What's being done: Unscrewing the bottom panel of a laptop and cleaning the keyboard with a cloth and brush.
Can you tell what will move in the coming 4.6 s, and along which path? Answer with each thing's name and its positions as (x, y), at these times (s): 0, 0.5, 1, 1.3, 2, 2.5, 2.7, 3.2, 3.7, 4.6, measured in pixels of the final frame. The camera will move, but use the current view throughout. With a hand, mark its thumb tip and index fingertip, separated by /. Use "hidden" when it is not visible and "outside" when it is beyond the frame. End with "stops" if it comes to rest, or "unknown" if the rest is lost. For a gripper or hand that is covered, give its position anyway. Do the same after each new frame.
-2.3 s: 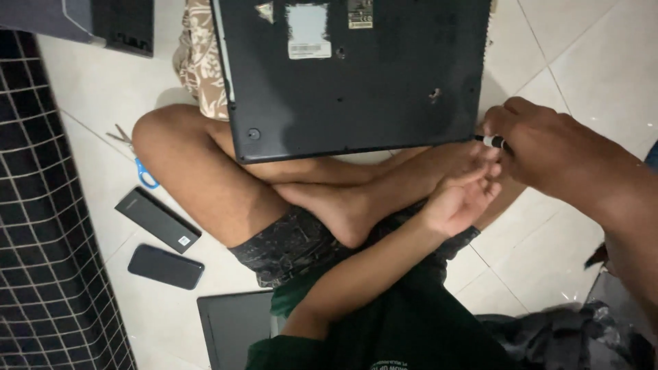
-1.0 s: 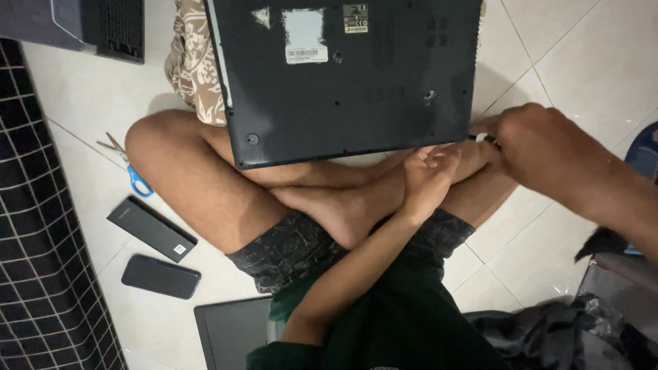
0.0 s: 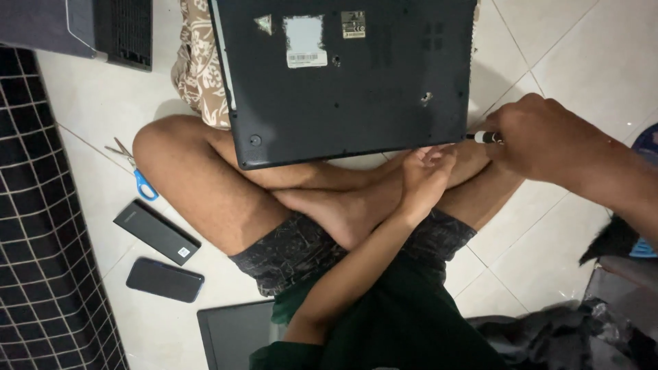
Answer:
black laptop base: (344, 72) (345, 74) (353, 66) (360, 57) (364, 53) (377, 64) (417, 92) (424, 86) (356, 170) (345, 108)
black and silver screwdriver: (487, 137) (479, 140) (522, 124) (528, 103) hidden hidden hidden hidden hidden hidden
crumpled white tissue: hidden hidden hidden hidden hidden hidden hidden hidden (383, 32) outside
left hand: (455, 153)/(451, 145) (453, 156)/(452, 148) (402, 131)/(412, 138) (335, 122)/(305, 119) (315, 111)/(289, 118) (365, 142)/(319, 120) (525, 240)/(479, 192) (316, 190)/(321, 163) (262, 224)/(275, 218) (234, 155)/(237, 178)
right hand: (492, 147)/(483, 135) (491, 145)/(492, 155) (516, 137)/(519, 116) (521, 118)/(528, 85) (449, 117)/(473, 91) (436, 134)/(448, 104) (442, 160)/(470, 128) (427, 177)/(411, 153) (503, 199)/(477, 169) outside

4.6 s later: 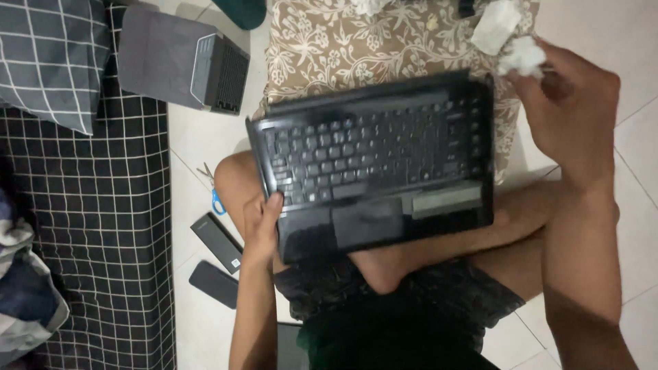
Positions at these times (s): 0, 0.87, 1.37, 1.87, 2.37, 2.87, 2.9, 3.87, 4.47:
black laptop base: (375, 164) (385, 124) (388, 126) (392, 119) stops
crumpled white tissue: (522, 58) (449, 151) (323, 180) (426, 160) (425, 159) (422, 159) (423, 157) (421, 152) (419, 152)
left hand: (276, 195)/(276, 213) (293, 188)/(266, 154) (295, 192)/(281, 153) (337, 203)/(322, 147) (333, 194)/(347, 138) (359, 212)/(369, 139) (359, 212)/(370, 139) (376, 168)/(390, 140) (365, 179)/(387, 142)
right hand: (511, 75)/(525, 45) (448, 169)/(452, 139) (330, 211)/(321, 171) (401, 213)/(413, 154) (413, 186)/(411, 151) (412, 183)/(407, 155) (414, 181)/(407, 154) (429, 177)/(407, 155) (428, 186)/(409, 155)

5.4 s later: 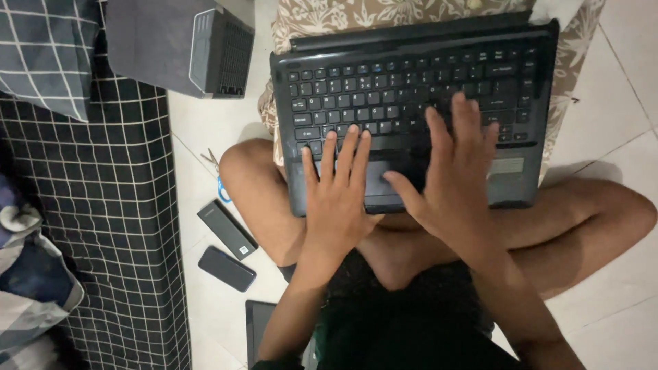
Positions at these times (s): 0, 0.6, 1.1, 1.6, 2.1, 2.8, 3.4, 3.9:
left hand: (381, 214)/(368, 136) (393, 221)/(370, 137) (406, 165)/(371, 105) (411, 162)/(376, 102) (378, 169)/(361, 125) (361, 173)/(364, 134) (376, 156)/(366, 113) (403, 150)/(402, 100)
right hand: (390, 174)/(426, 116) (366, 160)/(399, 111) (390, 138)/(403, 99) (396, 130)/(402, 105) (394, 157)/(415, 122) (392, 163)/(412, 123) (415, 152)/(424, 114) (426, 136)/(439, 91)

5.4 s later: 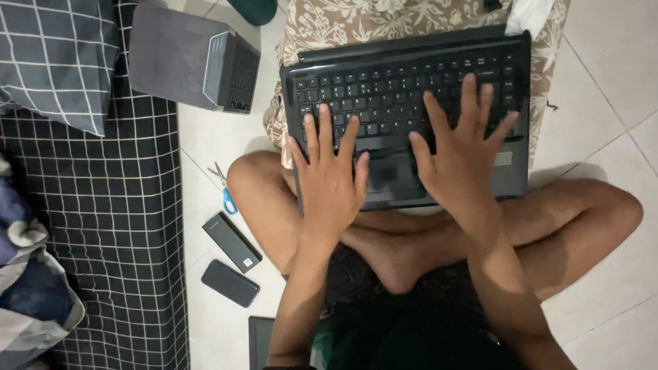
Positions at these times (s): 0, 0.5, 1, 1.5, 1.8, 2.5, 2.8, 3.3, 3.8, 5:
left hand: (366, 154)/(357, 118) (368, 197)/(364, 168) (362, 210)/(375, 201) (362, 206)/(373, 199) (361, 207)/(373, 197) (364, 213)/(376, 196) (365, 212)/(377, 196) (367, 207)/(368, 195) stops
right hand: (412, 135)/(428, 94) (406, 186)/(415, 142) (433, 191)/(420, 191) (437, 194)/(420, 191) (439, 194)/(421, 192) (390, 215)/(401, 182) (384, 215)/(401, 170) (400, 227)/(417, 195) (435, 197)/(422, 192) (434, 197)/(427, 193)

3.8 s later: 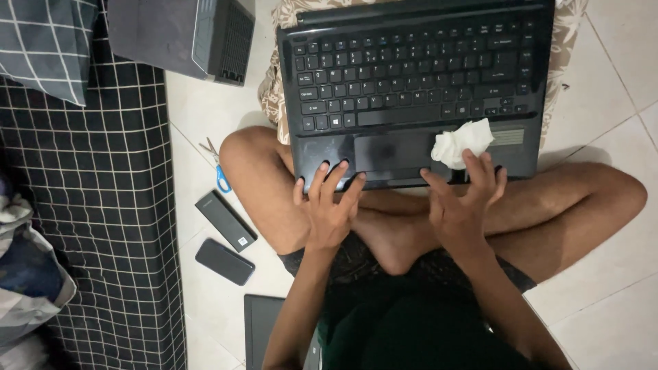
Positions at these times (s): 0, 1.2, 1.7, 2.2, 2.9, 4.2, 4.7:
crumpled white tissue: (462, 143) (462, 143) (462, 143) (455, 142) (451, 142) (482, 133) (482, 133)
left hand: (362, 187)/(365, 178) (362, 187)/(367, 179) (361, 186)/(368, 179) (362, 182)/(362, 171) (412, 169)/(381, 122) (398, 155)/(361, 106) (399, 155)/(362, 106)
right hand: (434, 180)/(422, 174) (434, 180)/(427, 175) (433, 180)/(426, 177) (423, 177)/(429, 152) (425, 159)/(435, 138) (463, 99)/(520, 45) (458, 92)/(503, 29)

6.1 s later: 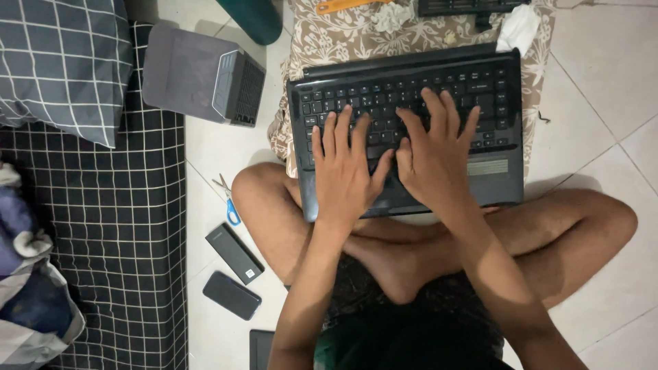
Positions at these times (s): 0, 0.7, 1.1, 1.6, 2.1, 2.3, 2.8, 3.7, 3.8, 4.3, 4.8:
black laptop base: (407, 132) (407, 132) (407, 132) (407, 132) (398, 140) (395, 138) (381, 134) (417, 144) (427, 145) (419, 148) (417, 154)
crumpled white tissue: (460, 160) (460, 160) (460, 160) (460, 160) (408, 168) (376, 122) (253, 93) (301, 90) (304, 87) (404, 97) (534, 104)
left hand: (392, 152)/(366, 118) (391, 147)/(364, 115) (375, 139)/(368, 100) (372, 139)/(348, 100) (314, 170)/(287, 132) (327, 185)/(292, 144) (321, 182)/(289, 143) (323, 182)/(291, 146) (325, 181)/(294, 144) (321, 180)/(295, 147) (306, 180)/(295, 151)
right hand: (407, 140)/(402, 115) (401, 145)/(392, 120) (386, 145)/(372, 108) (427, 132)/(441, 90) (430, 198)/(414, 179) (406, 155)/(401, 126) (312, 142)/(309, 102) (274, 133)/(279, 94) (281, 121)/(282, 95) (402, 91)/(381, 79) (517, 78)/(523, 64)

